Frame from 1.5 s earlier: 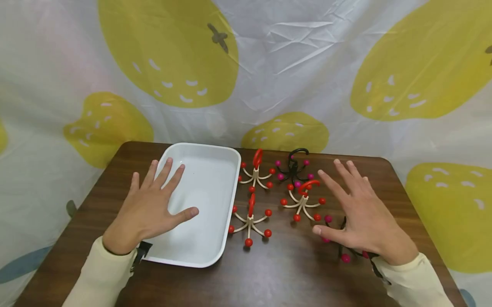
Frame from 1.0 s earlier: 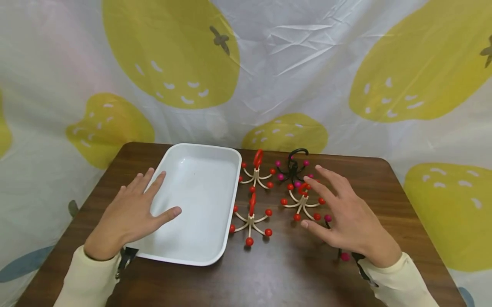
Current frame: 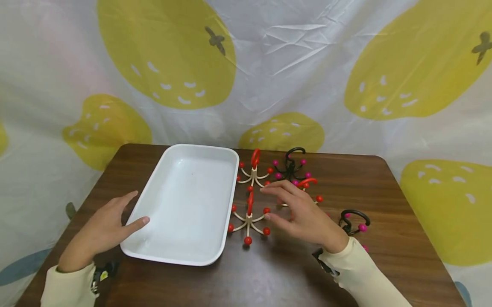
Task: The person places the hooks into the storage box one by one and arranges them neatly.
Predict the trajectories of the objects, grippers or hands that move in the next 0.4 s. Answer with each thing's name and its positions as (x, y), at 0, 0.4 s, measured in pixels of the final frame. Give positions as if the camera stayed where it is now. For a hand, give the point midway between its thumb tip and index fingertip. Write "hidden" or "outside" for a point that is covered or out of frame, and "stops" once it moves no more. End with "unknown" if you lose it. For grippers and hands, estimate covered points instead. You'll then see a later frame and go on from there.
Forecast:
right hand: (264, 200) (254, 200)

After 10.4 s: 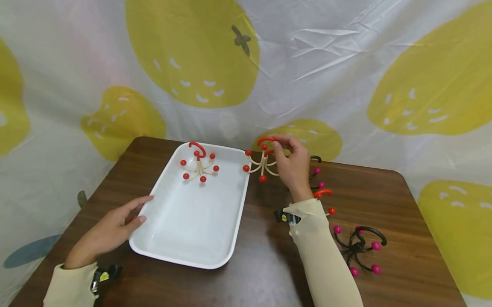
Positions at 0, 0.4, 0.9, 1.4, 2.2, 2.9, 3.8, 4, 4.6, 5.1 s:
cream claw hook with red top and red ball tips: (264, 160) (255, 157) (241, 156) (227, 160) (226, 166) (228, 172) stops
right hand: (274, 140) (266, 137) (251, 137) (236, 140) (232, 148) (235, 153) (247, 151) (251, 152) (282, 162) (305, 174)

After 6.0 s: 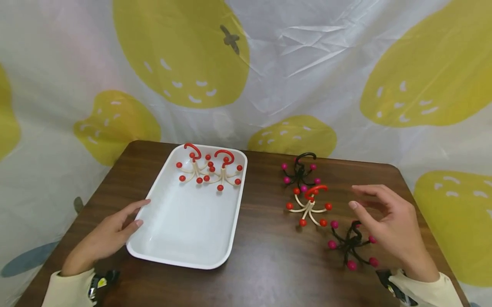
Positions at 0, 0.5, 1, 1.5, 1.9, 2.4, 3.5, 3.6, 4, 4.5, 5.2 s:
black claw hook with pink ball tips: (351, 242) (351, 242) (353, 242) (355, 238) (350, 233) (343, 231) (288, 212) (282, 209) (265, 198) (248, 188) (224, 181)
right hand: (347, 195) (353, 211) (361, 220) (361, 217) (358, 209) (351, 208) (292, 189) (287, 185) (270, 175) (251, 166) (225, 158)

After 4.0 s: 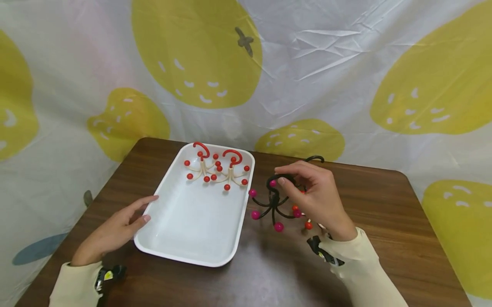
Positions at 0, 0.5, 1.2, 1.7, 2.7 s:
black claw hook with pink ball tips: (274, 199) (257, 188) (233, 180) (217, 181) (195, 183)
right hand: (278, 176) (260, 166) (234, 157) (216, 157) (192, 160)

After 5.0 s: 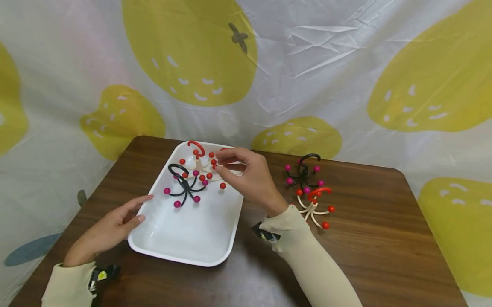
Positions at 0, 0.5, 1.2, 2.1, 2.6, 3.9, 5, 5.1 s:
cream claw hook with red top and red ball tips: (311, 206) (311, 206) (311, 206) (312, 206) (312, 205) (306, 198) (264, 187) (259, 187)
right hand: (222, 162) (261, 164) (303, 169) (318, 186) (317, 187) (309, 175) (265, 160) (259, 160)

